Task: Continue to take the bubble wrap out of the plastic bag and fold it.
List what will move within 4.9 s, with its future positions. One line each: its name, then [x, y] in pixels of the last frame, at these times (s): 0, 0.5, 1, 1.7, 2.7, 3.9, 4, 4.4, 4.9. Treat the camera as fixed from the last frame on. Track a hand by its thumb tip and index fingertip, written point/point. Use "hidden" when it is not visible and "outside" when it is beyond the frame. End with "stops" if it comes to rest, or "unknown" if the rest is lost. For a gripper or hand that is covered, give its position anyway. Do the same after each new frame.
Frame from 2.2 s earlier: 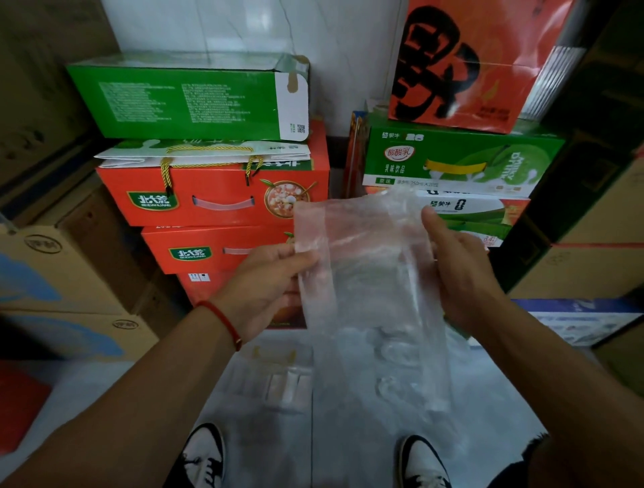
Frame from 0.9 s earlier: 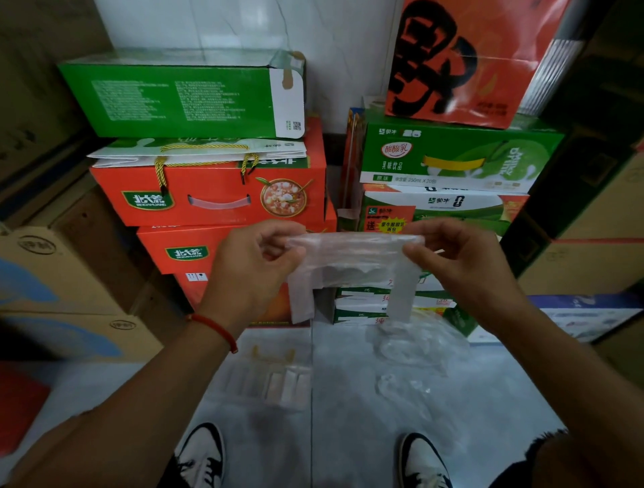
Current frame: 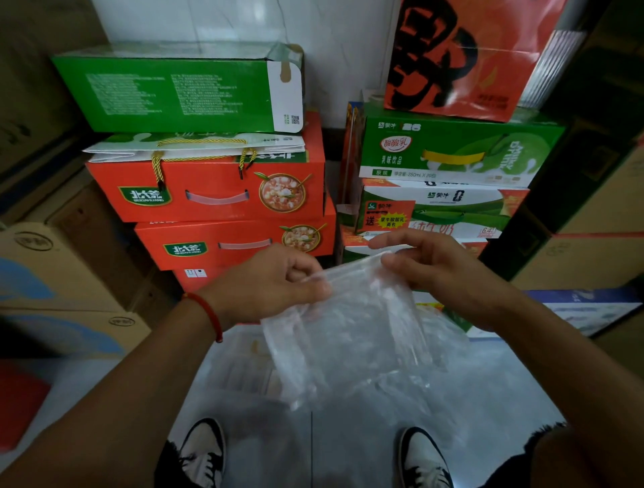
translucent plastic bag: [347, 327] [337, 307] [333, 260] [347, 265] [343, 273] [360, 281] [358, 281] [353, 286] [348, 284]
left hand: [335, 284]/[326, 296] [320, 272]/[316, 284] [296, 239]/[305, 244] [301, 242]/[306, 224] [300, 250]/[303, 249] [326, 258]/[327, 246] [322, 255]/[325, 246] [328, 251]/[332, 249] [315, 244]/[318, 244]
right hand: [384, 258]/[372, 248] [387, 282]/[382, 284] [376, 260]/[380, 236] [399, 232]/[391, 220] [383, 248]/[388, 241] [360, 244]/[360, 243] [358, 242]/[360, 241] [352, 244]/[354, 246] [364, 237]/[350, 238]

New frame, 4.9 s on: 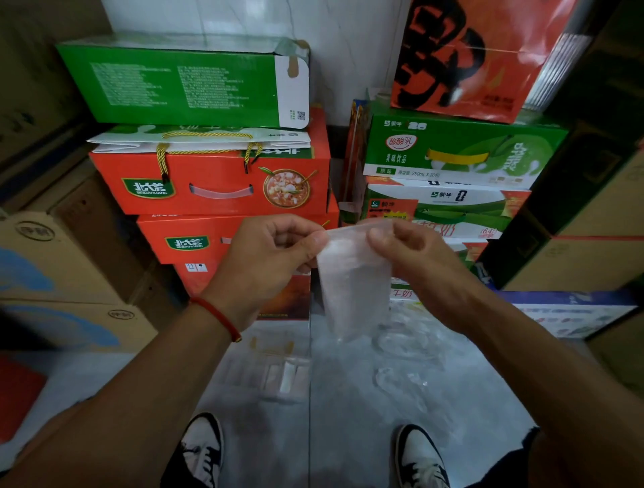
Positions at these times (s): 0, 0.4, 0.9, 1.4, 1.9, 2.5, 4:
translucent plastic bag: [354, 280] [359, 274] [358, 257] [349, 248] [349, 262] [355, 255] [335, 240]
left hand: [322, 239]/[325, 239] [345, 254]/[350, 247] [333, 264]/[339, 262] [323, 253]/[330, 240] [316, 241]/[333, 221] [329, 263]/[337, 251] [307, 201]/[311, 224]
right hand: [372, 233]/[356, 234] [349, 251]/[346, 234] [352, 261]/[350, 250] [370, 254]/[356, 238] [342, 261]/[346, 232] [347, 263]/[359, 219] [338, 193]/[317, 221]

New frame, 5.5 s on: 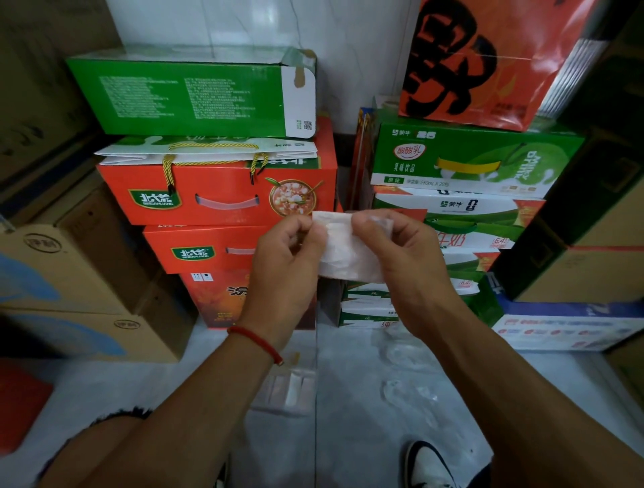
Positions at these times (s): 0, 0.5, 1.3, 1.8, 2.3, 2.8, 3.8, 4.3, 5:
translucent plastic bag: [349, 248] [352, 254] [352, 261] [363, 273] [353, 255] [361, 259] [352, 247] [334, 239] [362, 232]
left hand: [319, 226]/[328, 237] [325, 232]/[336, 245] [341, 238]/[351, 236] [349, 250]/[334, 237] [375, 278]/[387, 276] [375, 288]/[377, 296] [315, 218]/[323, 249] [303, 209]/[312, 237] [333, 233]/[347, 233]
right hand: [357, 220]/[349, 226] [361, 219]/[343, 227] [364, 231]/[354, 220] [362, 241]/[348, 237] [360, 229]/[353, 229] [350, 246]/[352, 245] [335, 230]/[337, 241] [356, 220]/[348, 236] [358, 239]/[352, 237]

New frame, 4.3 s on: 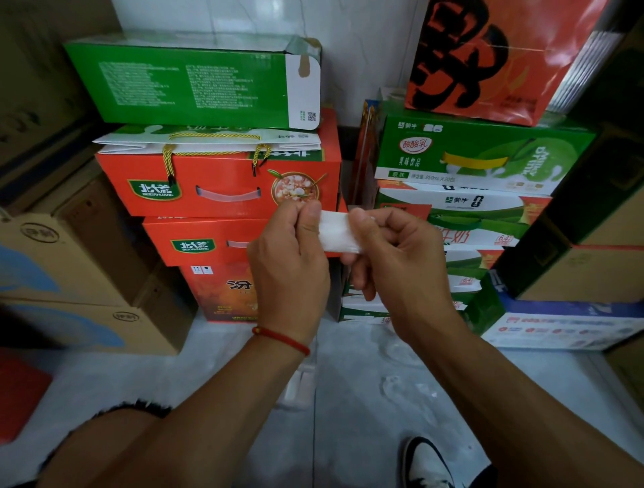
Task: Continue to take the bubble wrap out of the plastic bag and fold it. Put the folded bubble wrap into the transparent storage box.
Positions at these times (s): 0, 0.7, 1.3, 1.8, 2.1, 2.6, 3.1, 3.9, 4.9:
translucent plastic bag: [338, 232] [370, 226] [356, 228] [360, 239] [365, 251] [345, 256] [339, 258] [347, 267] [301, 354]
left hand: [308, 201]/[315, 230] [338, 226]/[352, 227] [326, 235]/[340, 220] [324, 235]/[346, 233] [341, 245]/[352, 240] [328, 249]/[335, 253] [326, 252]/[332, 258] [334, 271]/[338, 270] [250, 329]/[234, 335]
right hand: [361, 213]/[352, 230] [363, 234]/[357, 231] [379, 236]/[362, 220] [373, 240]/[375, 224] [372, 254]/[370, 235] [357, 253]/[359, 253] [348, 255]/[346, 255] [373, 257]/[366, 261] [310, 341]/[310, 344]

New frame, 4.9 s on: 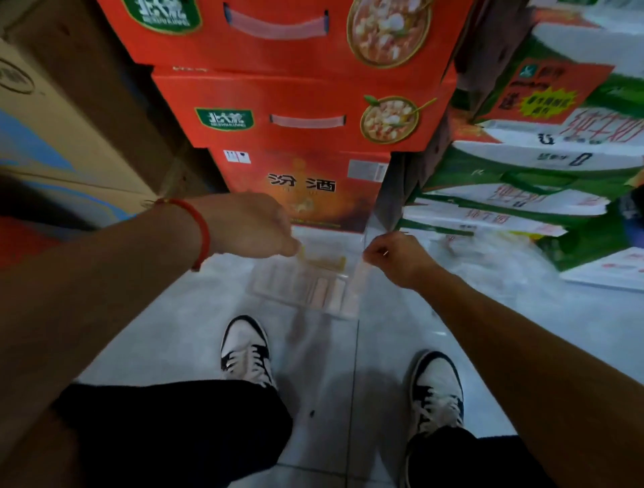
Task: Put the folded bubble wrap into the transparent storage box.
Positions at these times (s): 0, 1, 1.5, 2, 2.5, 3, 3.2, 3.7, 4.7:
translucent plastic bag: [360, 272] [319, 292] [324, 288] [322, 291] [351, 298] stops
translucent plastic bag: [478, 332] [478, 332] [478, 332] [478, 332] [477, 338] [427, 313] [414, 304] [306, 279] [284, 248]
right hand: [368, 255]/[366, 259] [334, 296]/[334, 285] [320, 289]/[326, 284] [326, 298]/[330, 291] [457, 357]/[471, 342] [442, 319]/[437, 322] [417, 282]/[413, 292] [385, 256]/[373, 264] [315, 310]/[319, 300]

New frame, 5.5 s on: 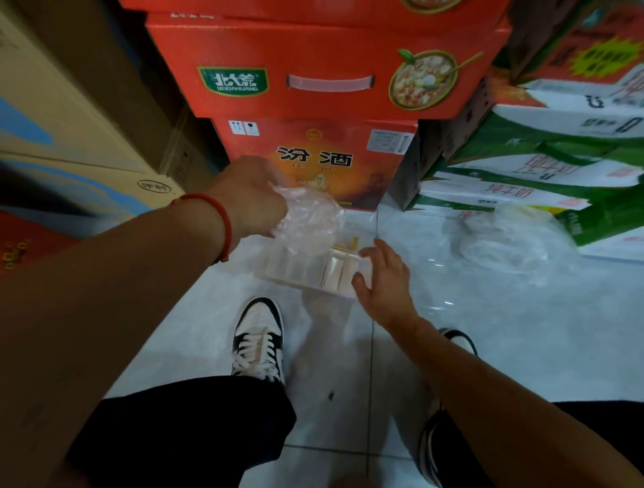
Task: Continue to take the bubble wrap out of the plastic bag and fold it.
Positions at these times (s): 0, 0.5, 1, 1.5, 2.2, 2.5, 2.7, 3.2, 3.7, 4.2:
translucent plastic bag: [308, 219] [457, 233] hidden hidden outside outside outside hidden outside outside
left hand: [281, 209]/[294, 190] [355, 162]/[386, 119] outside [617, 103]/outside [518, 79]/[561, 55] [517, 95]/[601, 21] [485, 79]/[563, 28] outside [565, 22]/[572, 26] [629, 10]/[598, 5]
right hand: [353, 277]/[360, 253] [435, 179]/[455, 166] outside outside outside outside outside outside outside outside

